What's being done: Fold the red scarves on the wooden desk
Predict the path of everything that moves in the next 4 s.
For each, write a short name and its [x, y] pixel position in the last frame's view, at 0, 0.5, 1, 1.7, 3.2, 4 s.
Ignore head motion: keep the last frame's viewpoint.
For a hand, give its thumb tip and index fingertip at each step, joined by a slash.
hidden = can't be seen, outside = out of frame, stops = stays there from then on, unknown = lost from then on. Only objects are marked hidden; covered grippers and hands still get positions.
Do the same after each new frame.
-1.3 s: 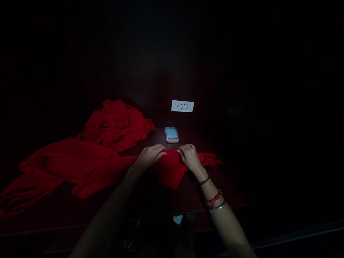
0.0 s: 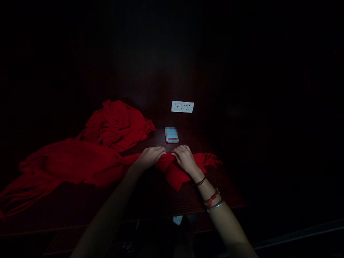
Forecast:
red fringed scarf: [110, 168] [110, 167] [111, 164] [110, 162] [110, 158] [111, 158]

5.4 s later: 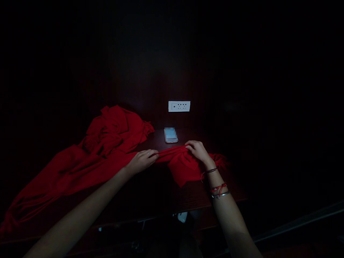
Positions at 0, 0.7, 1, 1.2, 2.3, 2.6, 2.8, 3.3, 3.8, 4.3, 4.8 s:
red fringed scarf: [112, 166] [106, 170] [107, 169] [107, 170] [109, 171] [111, 169] [109, 171] [111, 171] [113, 178] [113, 179] [116, 157]
left hand: [155, 158]/[157, 157] [153, 150]/[152, 151] [154, 154]/[151, 156] [157, 156]/[154, 156] [159, 154]/[161, 155] [154, 155]/[159, 152] [151, 154]/[156, 156] [158, 155]/[159, 156] [143, 152]/[142, 154] [139, 147]/[141, 149] [133, 131]/[135, 136]
right hand: [186, 146]/[184, 147] [184, 148]/[184, 151] [181, 151]/[181, 151] [172, 156]/[170, 148] [166, 156]/[165, 153] [178, 147]/[178, 150] [181, 146]/[180, 150] [182, 144]/[180, 147] [172, 150]/[170, 154] [171, 151]/[170, 155] [170, 132]/[169, 136]

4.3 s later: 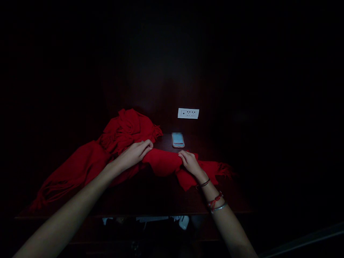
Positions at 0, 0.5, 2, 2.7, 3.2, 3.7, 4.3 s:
red fringed scarf: [127, 174] [133, 155] [118, 153] [125, 153] [127, 155] [121, 160] [137, 163]
left hand: [152, 148]/[153, 150] [150, 133]/[150, 138] [83, 117]/[75, 113] [78, 130]/[79, 128] [90, 139]/[89, 136] [167, 165]/[169, 153] [157, 145]/[157, 147]
right hand: [179, 155]/[177, 158] [181, 137]/[179, 140] [196, 172]/[196, 173] [227, 158]/[224, 158] [221, 152]/[215, 152] [209, 139]/[207, 140] [215, 145]/[214, 143]

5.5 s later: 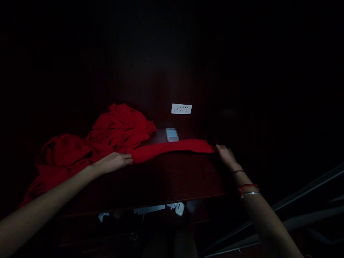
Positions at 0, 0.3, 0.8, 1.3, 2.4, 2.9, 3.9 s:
red fringed scarf: [137, 154] [137, 165] [129, 163] [128, 161] [130, 162] [124, 157] [127, 158]
right hand: [219, 151]/[215, 149] [222, 162]/[216, 161] [195, 157]/[197, 151] [195, 156]/[197, 151] [206, 134]/[206, 134] [184, 138]/[184, 137] [174, 161]/[173, 156]

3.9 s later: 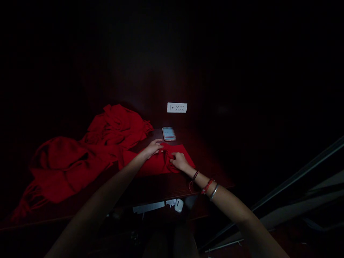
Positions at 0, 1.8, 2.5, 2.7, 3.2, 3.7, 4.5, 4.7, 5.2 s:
red fringed scarf: [124, 158] [121, 165] [137, 163] [139, 158] [123, 155] [133, 158] [118, 154] [116, 155] [134, 157]
left hand: [164, 145]/[164, 140] [173, 150]/[173, 149] [168, 122]/[170, 117] [168, 109]/[169, 104] [186, 127]/[190, 121] [201, 141]/[208, 138] [188, 90]/[191, 83] [182, 90]/[187, 83] [201, 129]/[207, 128]
right hand: [171, 159]/[170, 155] [189, 170]/[185, 168] [194, 144]/[189, 140] [197, 134]/[188, 129] [203, 150]/[202, 150] [213, 160]/[212, 158] [218, 122]/[218, 121] [210, 122]/[211, 120] [218, 148]/[219, 147]

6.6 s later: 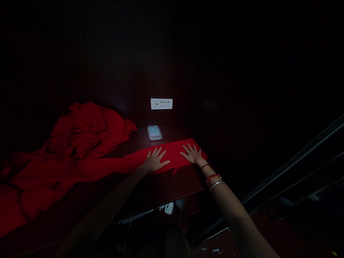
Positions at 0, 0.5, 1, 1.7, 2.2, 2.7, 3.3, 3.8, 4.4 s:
red fringed scarf: [107, 166] [100, 167] [129, 158] [105, 157] [106, 172] [105, 169] [109, 174] [108, 164] [108, 167]
left hand: [169, 162]/[165, 151] [155, 167]/[150, 155] [129, 159]/[128, 149] [98, 150]/[99, 148] [105, 158]/[106, 157] [107, 160]/[104, 158] [117, 165]/[120, 164] [102, 147]/[92, 149] [118, 147]/[117, 149]

